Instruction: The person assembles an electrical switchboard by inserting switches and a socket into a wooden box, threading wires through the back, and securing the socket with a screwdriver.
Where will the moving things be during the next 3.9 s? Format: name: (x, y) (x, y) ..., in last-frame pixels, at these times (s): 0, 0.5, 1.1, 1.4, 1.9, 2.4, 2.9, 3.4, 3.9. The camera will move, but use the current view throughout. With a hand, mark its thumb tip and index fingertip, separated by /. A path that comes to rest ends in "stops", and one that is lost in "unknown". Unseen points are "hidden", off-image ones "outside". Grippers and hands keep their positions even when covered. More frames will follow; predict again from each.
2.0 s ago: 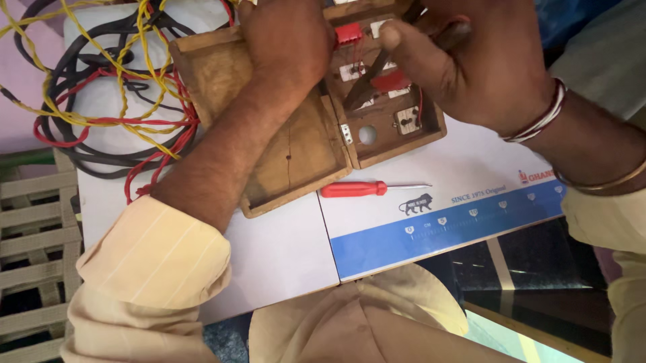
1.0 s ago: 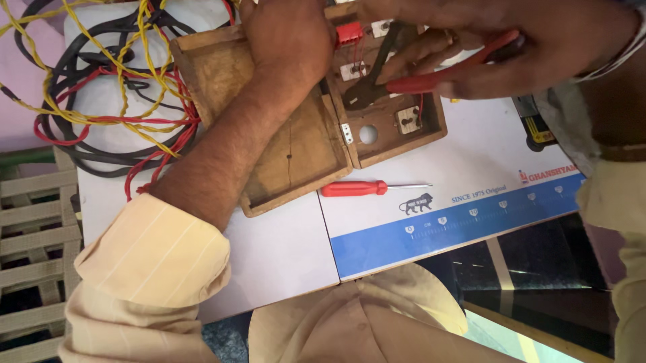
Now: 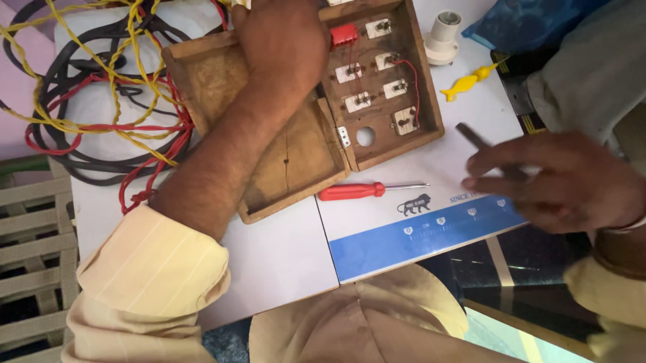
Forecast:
hinged wooden switchboard box: (318, 107) (313, 111) (329, 121) stops
pliers with red and black handles: (500, 166) (470, 147) (492, 162) stops
left hand: (310, 21)/(312, 18) (316, 32)/(308, 17) (312, 51)/(309, 45) (315, 60)/(312, 45) (311, 50)/(308, 48) stops
right hand: (508, 195)/(481, 182) (499, 211)/(455, 210) (448, 157)/(438, 114) (433, 133)/(436, 83) (407, 69)/(420, 17) (368, 89)/(365, 82) (359, 62)/(359, 49) (355, 64)/(358, 51) (479, 122)/(481, 107)

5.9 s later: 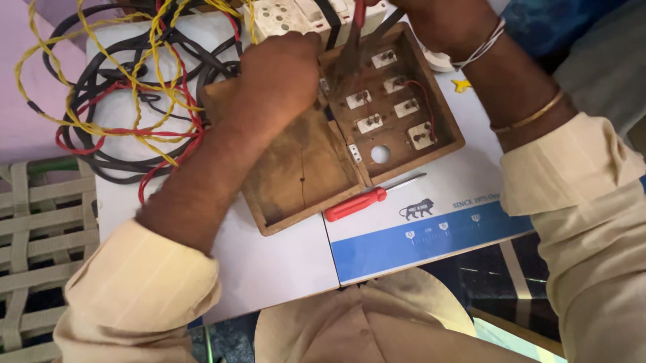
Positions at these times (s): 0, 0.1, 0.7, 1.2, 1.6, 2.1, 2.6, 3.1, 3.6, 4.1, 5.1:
hinged wooden switchboard box: (333, 129) (333, 130) (335, 130) (336, 132) (336, 133) (335, 136) (338, 132) (333, 126) (339, 127) (340, 115) (343, 65)
pliers with red and black handles: hidden (348, 43) (351, 40) (340, 40) (339, 37) (422, 23) (520, 165) (499, 182) stops
left hand: (312, 68)/(314, 53) (312, 65)/(310, 60) (312, 74)/(314, 67) (333, 59)/(330, 39) (331, 47)/(336, 36) (309, 84)/(312, 49) (250, 139)/(227, 69) (243, 153)/(218, 82) (261, 119)/(238, 56) (274, 92)/(248, 19) (254, 144)/(203, 73)

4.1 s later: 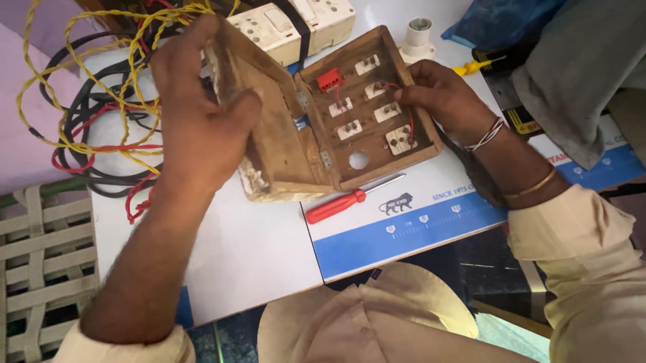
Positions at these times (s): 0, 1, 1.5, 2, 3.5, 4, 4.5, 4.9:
hinged wooden switchboard box: (318, 116) (316, 67) (316, 67) (320, 63) (336, 81) (328, 76) stops
left hand: (248, 98)/(213, 30) (235, 150)/(176, 85) (246, 147)/(201, 99) (248, 148)/(208, 99) unknown
right hand: (402, 95)/(396, 84) (414, 91)/(446, 23) (421, 74)/(424, 29) (425, 77)/(432, 49) (389, 175)/(412, 182) (377, 182)/(403, 192) (377, 179)/(397, 188) (408, 114)/(405, 108)

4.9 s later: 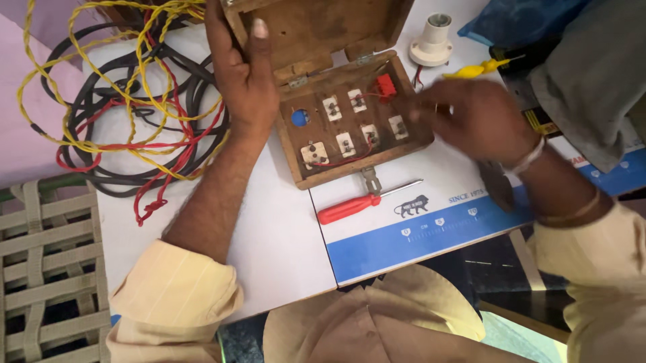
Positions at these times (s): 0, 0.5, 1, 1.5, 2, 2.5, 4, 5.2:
hinged wooden switchboard box: (333, 81) (333, 77) (333, 78) (333, 80) (332, 78) (332, 77) (353, 103) (351, 105)
left hand: (259, 30)/outside (257, 33)/outside (259, 32)/outside (257, 32)/outside (256, 33)/outside (259, 32)/outside (300, 143)/(292, 93) (295, 170)/(317, 117)
right hand: (418, 120)/(415, 113) (387, 87)/(391, 78) (380, 99)/(377, 90) (378, 100)/(373, 88) (389, 102)/(386, 93) (401, 115)/(382, 112) (443, 92)/(444, 80) (391, 165)/(383, 164)

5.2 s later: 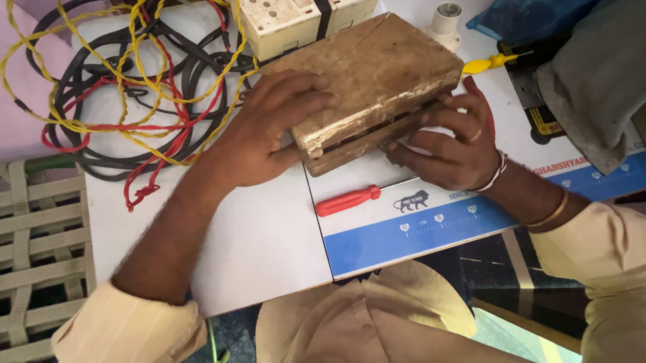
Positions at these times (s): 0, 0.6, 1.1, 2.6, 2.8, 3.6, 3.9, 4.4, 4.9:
hinged wooden switchboard box: (365, 91) (362, 93) (367, 93) (361, 52) (380, 49) (343, 88) (346, 87) (349, 96) (353, 100)
left hand: (304, 155)/(332, 101) (318, 197)/(342, 118) (333, 175)/(333, 92) unknown
right hand: (400, 155)/(393, 153) (397, 154)/(400, 153) (402, 154)/(399, 151) (396, 81)/outside (418, 47)/outside (399, 149)/(396, 115) (428, 121)/(435, 58) (405, 137)/(417, 82) (406, 148)/(417, 70)

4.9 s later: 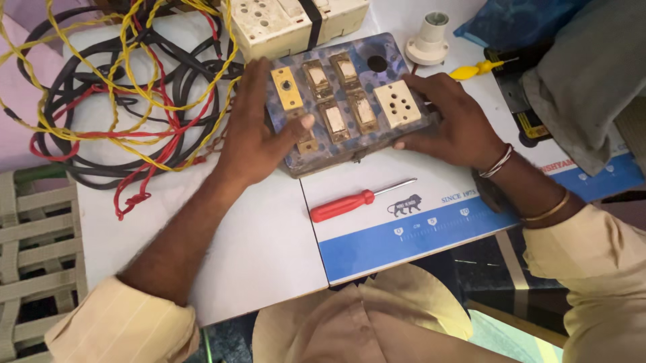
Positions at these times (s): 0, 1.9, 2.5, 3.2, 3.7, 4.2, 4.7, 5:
hinged wooden switchboard box: (345, 103) (332, 78) (329, 80) (330, 73) (329, 70) (333, 73) (341, 75) (347, 82)
white bulb holder: (429, 39) (429, 39) (429, 39) (432, 32) outside outside outside outside
left hand: (306, 119)/(261, 62) (265, 45)/(238, 29) (263, 49)/(231, 14) (257, 55)/(230, 17) (258, 57)/(232, 16) (262, 61)/(238, 20) (269, 69)/(249, 25) (272, 79)/(261, 37)
right hand: (398, 148)/(407, 72) (390, 1)/outside (385, 53)/(380, 6) (426, 31)/outside outside outside outside outside

